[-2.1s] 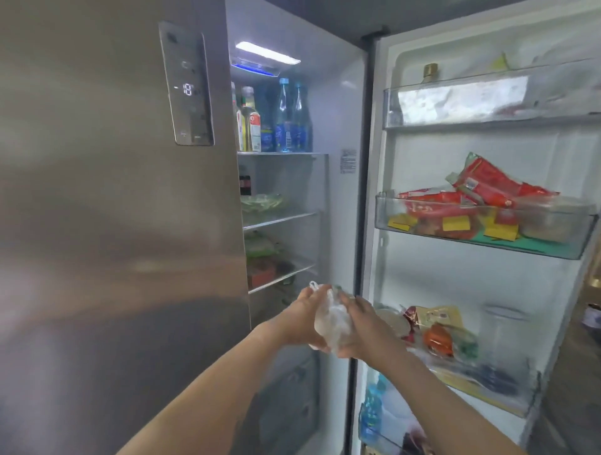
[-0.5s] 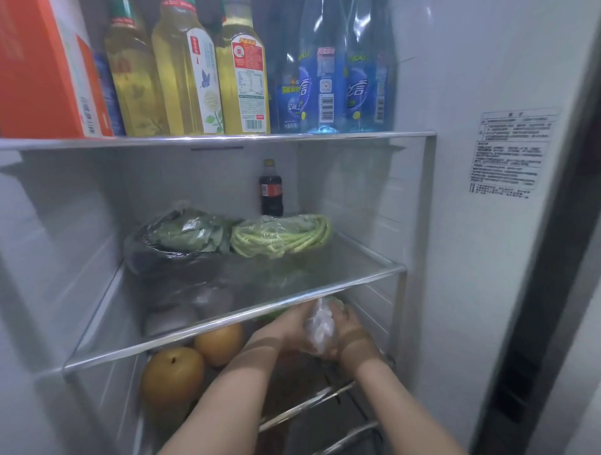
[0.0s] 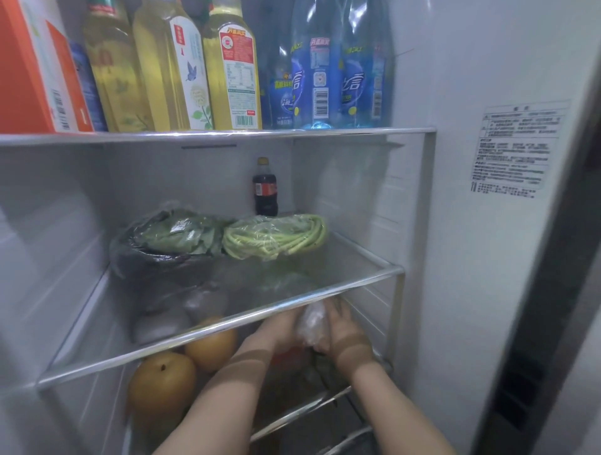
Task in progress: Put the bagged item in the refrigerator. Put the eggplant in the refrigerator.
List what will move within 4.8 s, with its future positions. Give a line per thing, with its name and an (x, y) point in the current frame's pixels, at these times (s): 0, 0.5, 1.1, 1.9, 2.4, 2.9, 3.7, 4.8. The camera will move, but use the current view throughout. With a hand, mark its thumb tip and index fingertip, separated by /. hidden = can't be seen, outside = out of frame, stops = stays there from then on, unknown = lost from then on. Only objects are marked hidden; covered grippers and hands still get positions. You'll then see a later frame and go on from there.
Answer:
small bag of pale food: (314, 325) (331, 352) outside hidden hidden hidden hidden hidden
left hand: (309, 337)/(310, 309) (328, 401)/(314, 335) unknown
right hand: (314, 337)/(326, 292) (328, 402)/(338, 332) unknown

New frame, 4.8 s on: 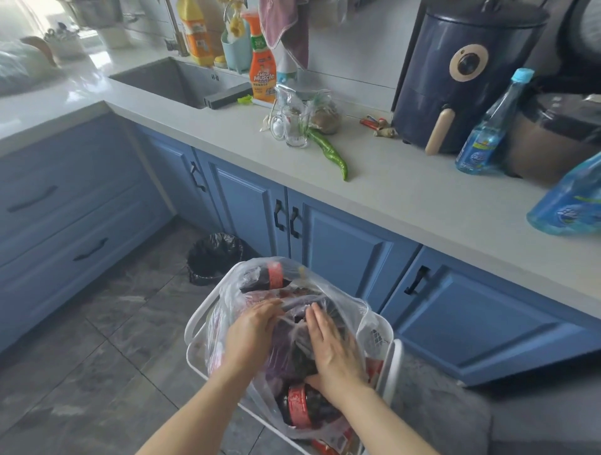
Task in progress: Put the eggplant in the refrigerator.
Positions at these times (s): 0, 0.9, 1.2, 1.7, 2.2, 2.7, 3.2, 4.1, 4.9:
bag of purple eggplants: (293, 345) (303, 331) (303, 328) (285, 326) (297, 322) (304, 344) (307, 350) (289, 326) hidden
left hand: (277, 312)/(285, 311) (289, 364)/(303, 304) (289, 361)/(298, 303) (272, 352)/(279, 293) (276, 341)/(301, 287) (277, 375)/(292, 309) (287, 382)/(304, 339) (269, 292)/(266, 298) unknown
right hand: (330, 362)/(318, 305) (332, 352)/(317, 303) (321, 354)/(314, 310) (298, 361)/(300, 312) (306, 359)/(308, 292) (299, 382)/(329, 321) (308, 374)/(314, 342) (305, 348)/(358, 282) unknown

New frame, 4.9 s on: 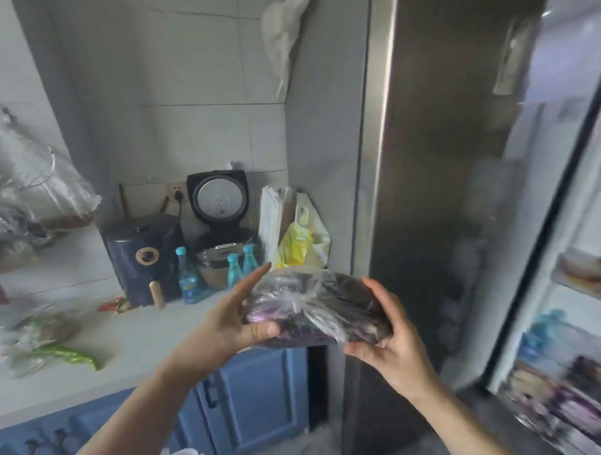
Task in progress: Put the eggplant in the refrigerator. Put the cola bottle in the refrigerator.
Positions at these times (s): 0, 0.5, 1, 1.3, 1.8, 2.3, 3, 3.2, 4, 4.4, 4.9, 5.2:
bag of purple eggplants: (315, 308) outside outside (580, 228) (510, 195) (475, 194) (459, 193) (455, 194) (460, 195) (460, 195) (460, 195) hidden
left hand: (284, 333)/(272, 265) outside/(577, 262) (598, 261)/(573, 237) (580, 227)/(556, 212) (509, 198)/(494, 189) (467, 193)/(454, 185) (466, 192)/(452, 184) (460, 195)/(447, 187) (486, 204)/(472, 192) (532, 240)/(513, 223) (490, 291)/(465, 264) (356, 398)/(321, 363)
right hand: (339, 344)/(359, 281) outside outside (594, 249)/outside (523, 205)/(517, 185) (477, 208)/(486, 190) (463, 209)/(454, 202) (458, 207)/(450, 204) (484, 217)/(486, 198) (534, 253)/(534, 226) (498, 305)/(484, 261) (374, 400)/(349, 337)

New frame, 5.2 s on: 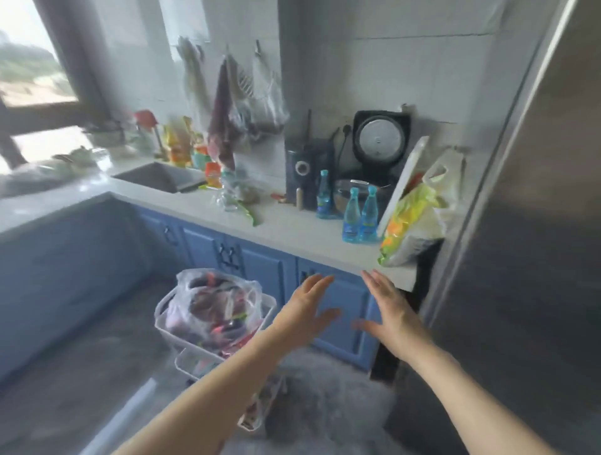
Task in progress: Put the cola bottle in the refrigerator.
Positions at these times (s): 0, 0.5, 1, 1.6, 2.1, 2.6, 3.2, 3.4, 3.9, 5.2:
small cola bottle with yellow cap: (210, 281) (210, 281) (210, 281) (210, 281) (209, 281) (213, 287) (215, 289) (212, 287) (201, 283) (414, 313)
small cola bottle with yellow cap: (225, 327) (225, 327) (225, 327) (225, 327) (216, 329) (222, 327) (229, 306) (229, 306) (219, 289) (446, 331)
left hand: (337, 309)/(330, 273) (181, 293)/(174, 271) (187, 289)/(181, 273) (207, 287)/(209, 275) (209, 278)/(210, 270) (201, 281)/(210, 266) (205, 283)/(216, 269) (200, 289)/(210, 269) (197, 286)/(194, 268) (422, 328)/(426, 272)
right hand: (351, 323)/(362, 270) (220, 296)/(225, 254) (219, 299)/(221, 268) (212, 325)/(216, 296) (215, 334)/(213, 318) (225, 333)/(218, 326) (225, 320)/(238, 299) (222, 322)/(236, 301) (211, 304)/(228, 287) (421, 333)/(481, 321)

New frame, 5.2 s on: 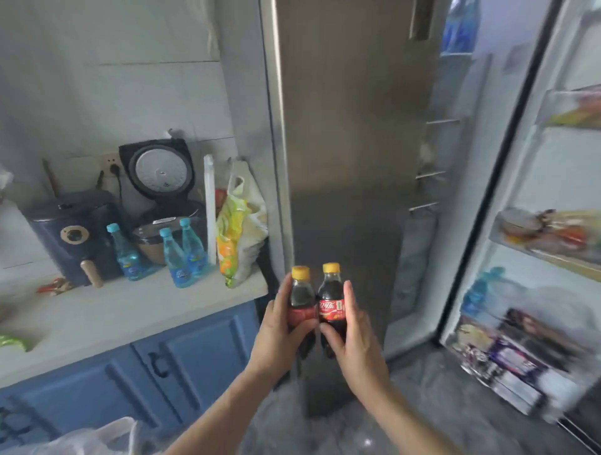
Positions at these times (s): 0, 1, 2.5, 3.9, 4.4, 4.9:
small cola bottle with yellow cap: (301, 311) (518, 134) (415, 17) (412, 24) stops
small cola bottle with yellow cap: (332, 308) (537, 134) (438, 13) (427, 23) stops
left hand: (315, 319)/(293, 272) (515, 150)/(513, 112) (423, 20)/outside (418, 38)/(415, 38) (436, 47)/(430, 33) (466, 99)/(459, 77)
right hand: (318, 324)/(346, 284) (522, 148)/(553, 113) (427, 21)/outside (423, 49)/(428, 8) (436, 49)/(448, 18) (475, 101)/(486, 67)

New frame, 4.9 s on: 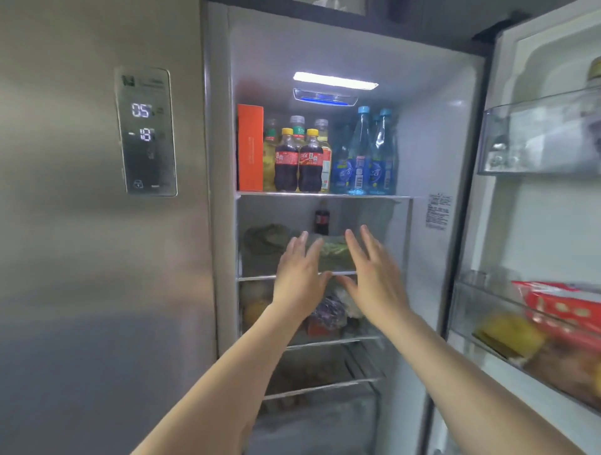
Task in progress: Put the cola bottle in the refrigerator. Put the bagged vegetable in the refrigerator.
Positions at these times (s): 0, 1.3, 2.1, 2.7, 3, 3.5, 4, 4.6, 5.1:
left hand: (328, 269)/(318, 235) outside unknown
right hand: (339, 276)/(351, 230) outside unknown

